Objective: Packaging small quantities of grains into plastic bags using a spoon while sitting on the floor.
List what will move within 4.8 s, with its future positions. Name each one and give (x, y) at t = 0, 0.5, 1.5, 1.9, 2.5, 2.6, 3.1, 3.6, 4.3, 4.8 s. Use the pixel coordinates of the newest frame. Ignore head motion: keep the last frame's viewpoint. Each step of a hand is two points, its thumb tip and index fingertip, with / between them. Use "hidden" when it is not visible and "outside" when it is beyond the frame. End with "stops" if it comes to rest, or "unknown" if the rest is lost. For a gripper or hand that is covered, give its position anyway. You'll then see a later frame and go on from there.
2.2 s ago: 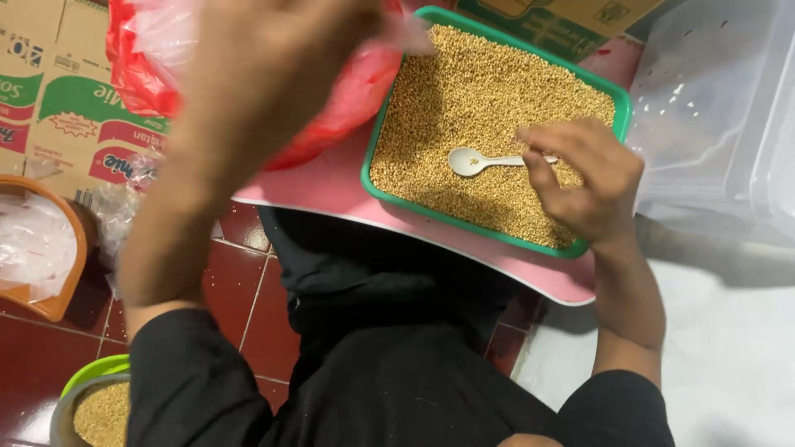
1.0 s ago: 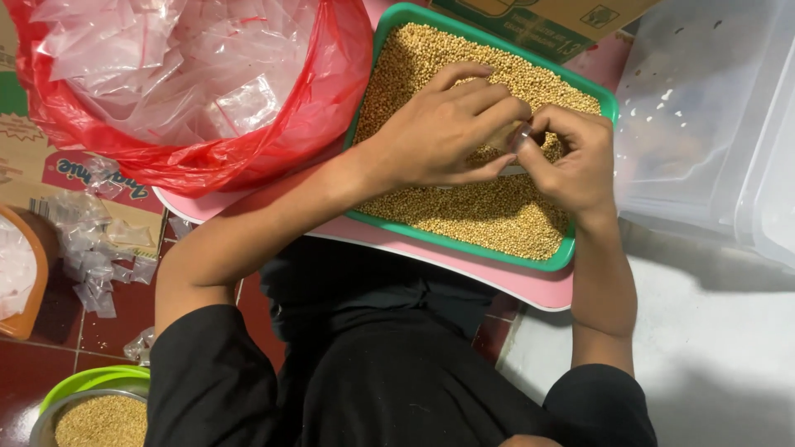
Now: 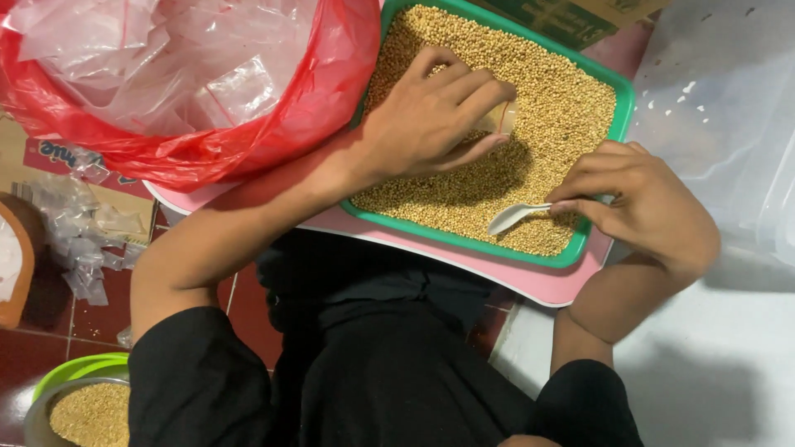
white plastic spoon: (529, 210) (517, 202) (496, 148) (533, 158) (535, 162) (533, 162) (548, 168) (499, 191) stops
small clear zip bag: (497, 118) (496, 122) (482, 112) (470, 122) (482, 145) (482, 146) (494, 144) (490, 114) (506, 126) (497, 138)
left hand: (507, 126)/(504, 94) (505, 128)/(505, 96) (487, 108)/(486, 91) (473, 130)/(481, 104) (485, 165)/(482, 135) (488, 166)/(483, 138) (493, 168)/(505, 134) (487, 109)/(511, 99) (505, 131)/(508, 83) (499, 135)/(487, 123)
right hand: (570, 217)/(554, 205) (533, 201)/(536, 194) (511, 146)/(509, 140) (572, 151)/(557, 150) (574, 145)/(570, 142) (576, 142)/(575, 142) (593, 154)/(601, 149) (528, 150)/(532, 148) (529, 124)/(532, 120) (505, 133)/(510, 131)

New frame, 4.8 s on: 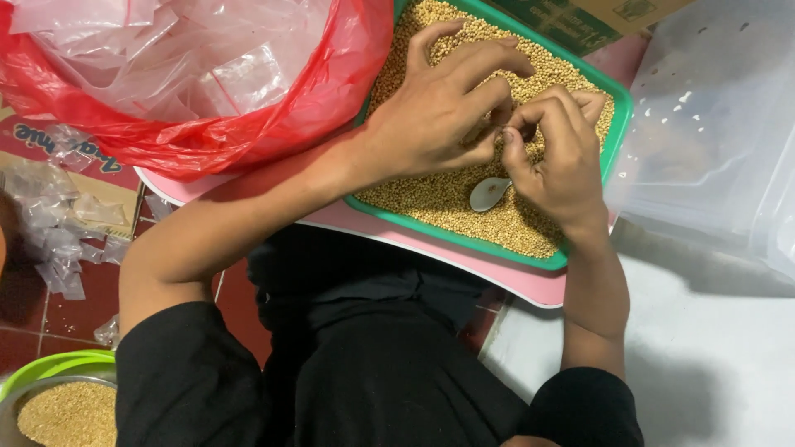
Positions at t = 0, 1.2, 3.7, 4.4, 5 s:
small clear zip bag: (501, 134) (498, 151) hidden hidden hidden
small clear zip bag: hidden hidden hidden (556, 49) (510, 132)
left hand: (504, 131)/(493, 118) (492, 139)/(487, 122) (213, 7)/outside (538, 19)/(523, 4) (518, 163)/(550, 83)
right hand: (507, 130)/(513, 127) (513, 144)/(518, 134) (541, 144)/(535, 125) (590, 94)/(584, 93) (539, 132)/(537, 136)

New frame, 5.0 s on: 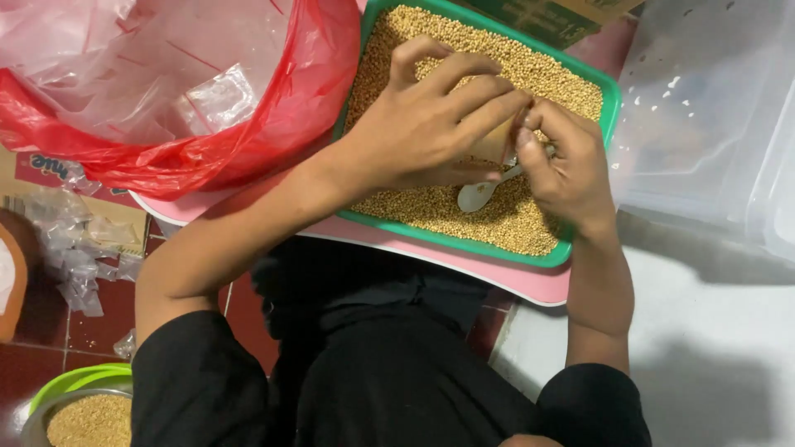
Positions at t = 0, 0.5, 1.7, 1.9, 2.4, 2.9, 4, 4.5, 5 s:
white plastic spoon: (496, 183) (496, 183) (521, 183) (542, 215) (521, 158) (496, 148) (532, 110) (455, 140) (485, 152)
small clear zip bag: (494, 139) (495, 151) (491, 128) (495, 130) (495, 128) (466, 135) (476, 108) (469, 63) (466, 69)
left hand: (505, 170)/(528, 90) (511, 171)/(511, 122) (507, 159)/(508, 95) (510, 159)/(510, 95) (511, 152)/(507, 91) (468, 122)/(459, 105) (493, 125)/(484, 80) (476, 75)/(489, 33) (461, 65)/(487, 56)
right hand: (525, 138)/(523, 142) (511, 143)/(517, 163) (553, 197)/(552, 178) (579, 225)/(573, 211) (547, 161)/(539, 150) (521, 147)/(507, 137) (596, 131)/(572, 102) (494, 153)/(457, 125) (517, 149)/(493, 147)

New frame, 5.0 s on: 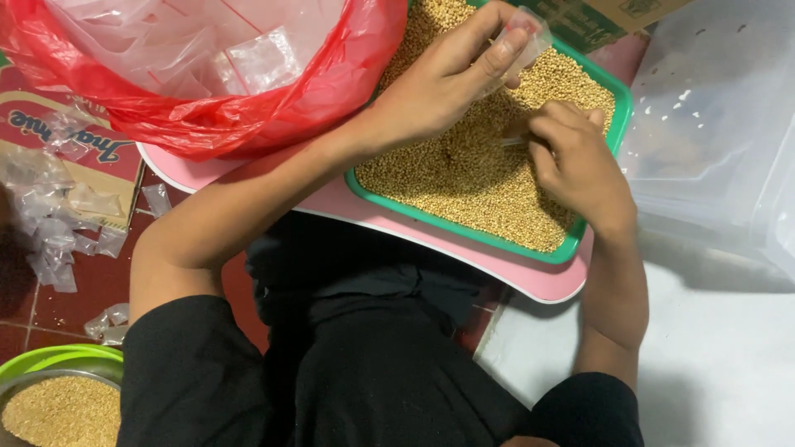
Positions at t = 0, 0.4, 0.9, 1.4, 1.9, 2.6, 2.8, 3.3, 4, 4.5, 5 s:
white plastic spoon: (512, 142) (594, 114) (568, 106) (653, 103) (501, 174) stops
small clear zip bag: (514, 52) (498, 87) (495, 125) (503, 107) (518, 94) (510, 115) (510, 120) (518, 132) (767, 157) hidden hidden
left hand: (513, 46)/(534, 42) (507, 58)/(513, 90) (512, 92)/(498, 138) (511, 74)/(549, 96) (502, 77)/(564, 59) (524, 123)/(523, 98) (520, 118)/(514, 104) (527, 113)/(519, 106) (513, 115)/(508, 107) (521, 118)/(524, 108) (295, 32)/outside
right hand: (537, 144)/(513, 140) (642, 123)/(608, 107) (607, 94)/(588, 86) (687, 141)/(679, 99) (561, 150)/(556, 129) (534, 116)/(541, 117) (529, 119)/(535, 122) (561, 133)/(567, 133) outside/(794, 195) (730, 154)/(732, 99) (535, 127)/(515, 117)

